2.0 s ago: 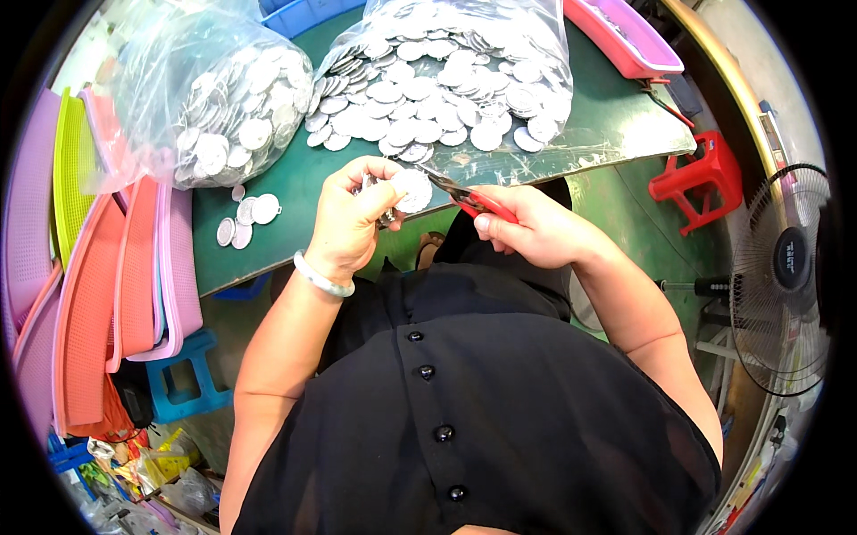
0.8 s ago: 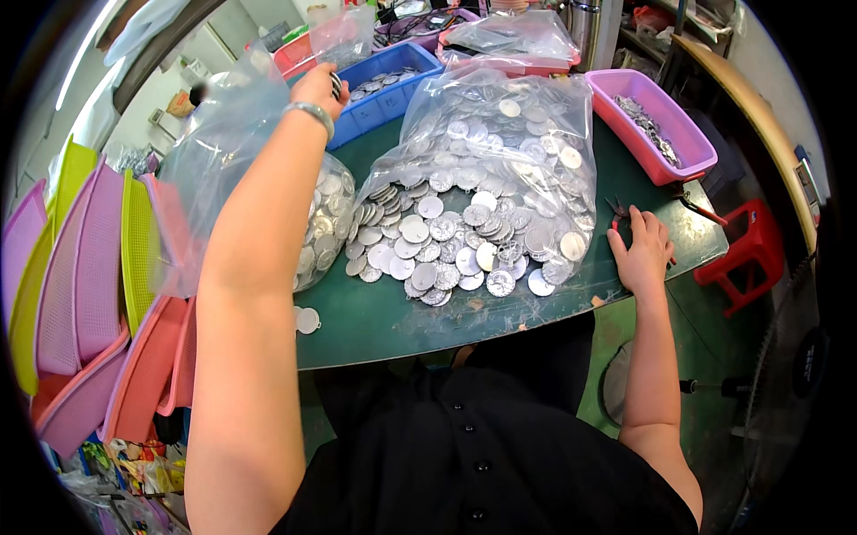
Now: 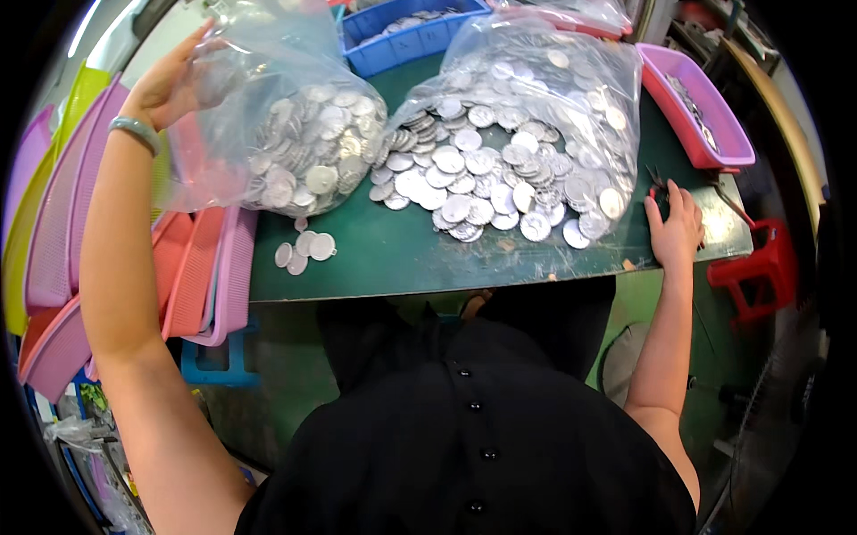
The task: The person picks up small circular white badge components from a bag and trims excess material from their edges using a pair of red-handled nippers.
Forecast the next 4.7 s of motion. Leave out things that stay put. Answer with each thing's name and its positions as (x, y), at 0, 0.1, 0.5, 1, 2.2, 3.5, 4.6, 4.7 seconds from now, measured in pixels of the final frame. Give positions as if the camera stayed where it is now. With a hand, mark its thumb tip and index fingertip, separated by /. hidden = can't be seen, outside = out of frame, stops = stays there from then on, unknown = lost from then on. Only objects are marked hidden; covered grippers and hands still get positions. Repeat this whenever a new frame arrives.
stack of white round badges: hidden hidden hidden hidden (433, 230) (408, 258) (415, 250) (413, 251)
left hand: (210, 27)/(231, 41) (201, 23)/(227, 33) (376, 180)/(382, 149) (457, 213)/(459, 202) (434, 229)/(442, 214) (412, 244)/(423, 231) (410, 237)/(418, 237) (409, 236)/(417, 237)
right hand: (653, 204)/(675, 186) (654, 204)/(675, 186) (660, 199)/(679, 177) (517, 234)/(512, 202) (464, 229)/(468, 198) (465, 222)/(461, 200) (482, 217)/(474, 193) (483, 215)/(477, 191)

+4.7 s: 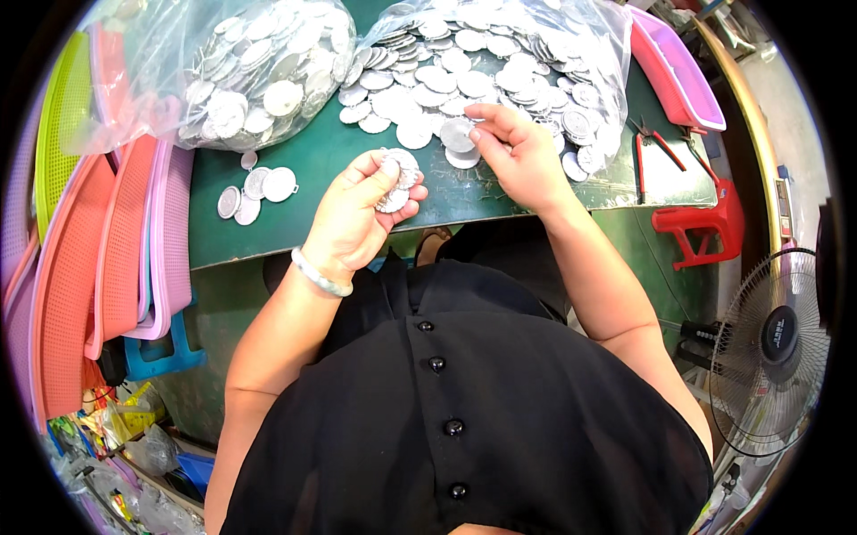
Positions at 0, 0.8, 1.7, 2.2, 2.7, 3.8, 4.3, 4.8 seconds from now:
white round badge: (458, 135) (458, 151) (460, 158) hidden hidden hidden hidden hidden
white round badge: (462, 156) (462, 156) (462, 156) (462, 156) (462, 156) (461, 158) (465, 145) (442, 135)
left hand: (391, 163)/(400, 164) (367, 150)/(394, 164) (401, 145)/(417, 149) (391, 159)/(396, 151) (404, 164)/(412, 157) (402, 167)/(411, 163) (402, 168)/(410, 162) (408, 165)/(413, 162)
right hand: (475, 139)/(468, 113) (483, 144)/(467, 125) (483, 152)/(473, 126) (471, 159)/(466, 114) (486, 129)/(485, 100) (476, 168)/(462, 126) (481, 140)/(469, 127) (461, 129)/(448, 118)

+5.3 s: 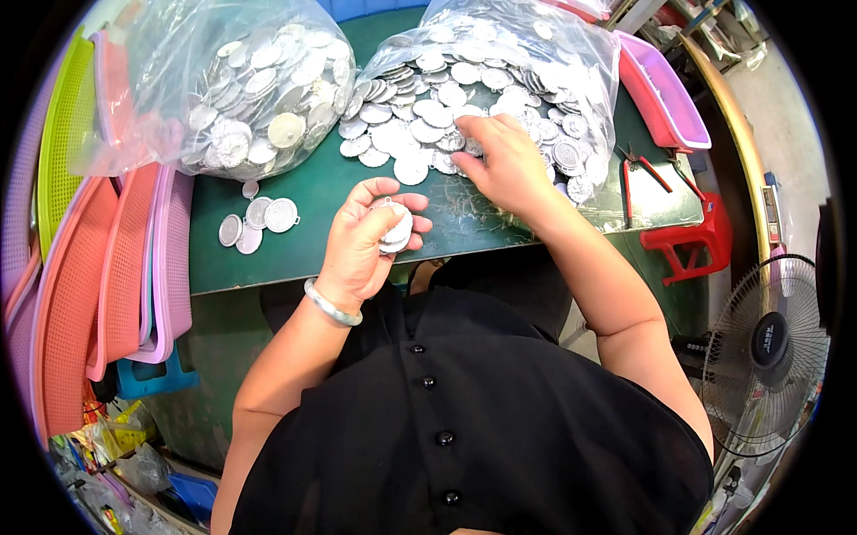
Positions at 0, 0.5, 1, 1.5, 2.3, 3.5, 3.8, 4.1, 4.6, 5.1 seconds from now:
white round badge: hidden (445, 156) (409, 200) (406, 206) (403, 208) hidden hidden hidden hidden hidden
white round badge: hidden hidden hidden (445, 105) (438, 174) hidden hidden hidden hidden hidden
white round badge: hidden hidden hidden hidden hidden (418, 163) (411, 193) (409, 195) hidden hidden
white round badge: hidden hidden hidden hidden hidden hidden (450, 126) (451, 123) (436, 146) (406, 189)
left hand: (399, 205)/(398, 198) (400, 197)/(407, 194) (394, 195)/(411, 180) (396, 204)/(408, 180) (374, 186)/(412, 177) (393, 188)/(396, 180) (397, 190)/(394, 185) (395, 192)/(392, 186) (393, 195)/(399, 181) (382, 183)/(397, 174)
right hand: (464, 152)/(463, 125) (463, 150)/(456, 135) (440, 180)/(429, 153) (459, 100)/(451, 86) (442, 153)/(423, 140) (430, 149)/(409, 132) (457, 129)/(441, 102) (460, 123)/(447, 102) (451, 137)/(431, 121) (422, 191)/(408, 173)

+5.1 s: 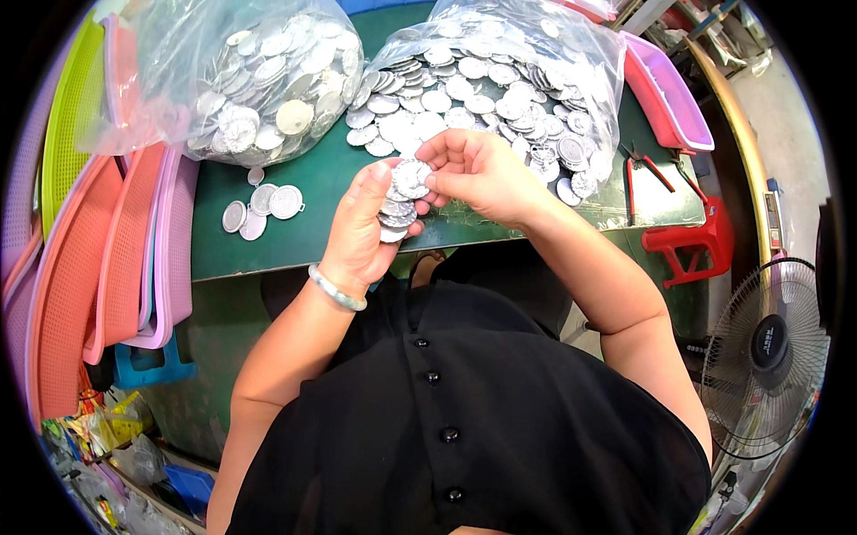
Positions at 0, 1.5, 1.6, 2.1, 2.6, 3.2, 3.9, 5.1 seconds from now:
stack of white round badges: (398, 210) (398, 216) (399, 216) (397, 215) (394, 213) (394, 213) (395, 197) (282, 85)
white round badge: hidden (445, 126) (442, 130) (443, 124) (400, 164) (421, 164) hidden hidden
left hand: (389, 172)/(403, 164) (398, 181)/(396, 166) (396, 182)/(397, 165) (395, 178)/(397, 166) (394, 181)/(392, 165) (397, 185)/(394, 165) (405, 184)/(391, 162) (321, 60)/(294, 16)
right hand: (428, 181)/(415, 162) (449, 120)/(435, 98) (453, 123)/(436, 107) (466, 124)/(451, 95) (436, 206)/(416, 177) (435, 173)/(431, 137) (422, 198)/(417, 152) (484, 183)/(479, 149)

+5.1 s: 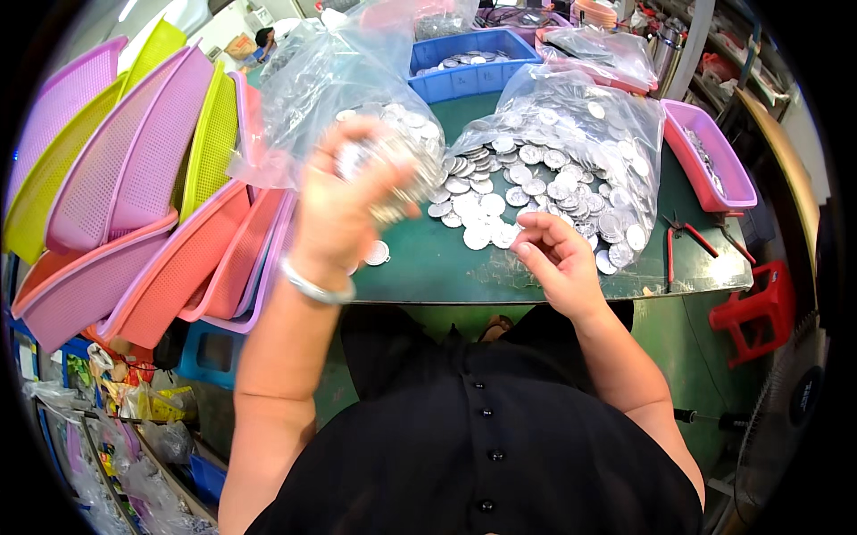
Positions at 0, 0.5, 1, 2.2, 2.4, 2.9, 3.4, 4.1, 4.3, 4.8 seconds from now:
stack of white round badges: hidden hidden hidden (468, 254) (465, 255) (453, 254) (449, 262) (447, 255) (443, 261) (453, 254)
white round badge: hidden hidden hidden (495, 239) (481, 251) hidden hidden hidden hidden hidden
left hand: (400, 162)/(384, 131) (290, 19)/(294, 15) (439, 215)/(447, 216) (463, 248)/(474, 237) (470, 251)/(472, 239) (450, 250)/(454, 238) (460, 244)/(461, 242) (447, 250)/(455, 232) (446, 247)/(452, 233) (455, 242)/(455, 242)
right hand: (521, 249)/(520, 223) (545, 226)/(545, 206) (505, 203)/(490, 177) (509, 235)/(505, 216) (494, 247)/(489, 227) (505, 236)/(490, 210) (502, 226)/(496, 210) (481, 238)/(485, 212) (476, 236)/(483, 218) (483, 219)/(486, 192)

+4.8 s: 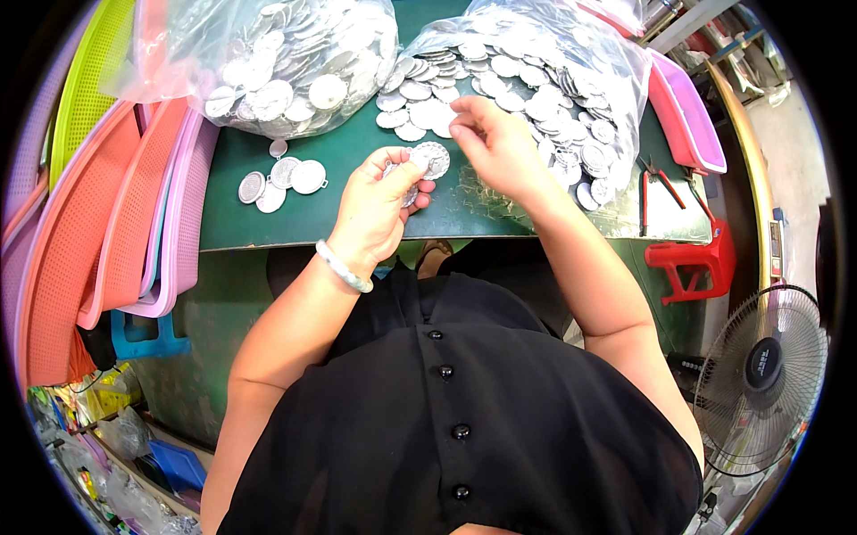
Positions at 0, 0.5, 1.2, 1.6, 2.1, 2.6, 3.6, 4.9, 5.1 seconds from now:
stack of white round badges: (412, 177) (409, 190) (403, 189) (409, 183) (404, 195) (406, 196) (397, 202) (404, 191) (405, 194)
white round badge: hidden hidden (439, 117) (418, 162) hidden hidden hidden hidden hidden
white round badge: hidden hidden hidden (441, 120) (453, 123) (429, 160) hidden hidden hidden
left hand: (416, 162)/(414, 160) (415, 161)/(417, 149) (407, 160)/(408, 146) (410, 158)/(405, 154) (405, 159)/(413, 154) (413, 165)/(413, 161) (401, 170)/(400, 163) (408, 169)/(413, 147) (406, 165)/(415, 151)
right hand: (451, 134)/(454, 102) (469, 125)/(462, 105) (453, 110)/(447, 87) (455, 127)/(451, 100) (460, 126)/(453, 108) (452, 157)/(438, 98) (445, 134)/(432, 107) (473, 151)/(464, 122) (474, 148)/(460, 128)

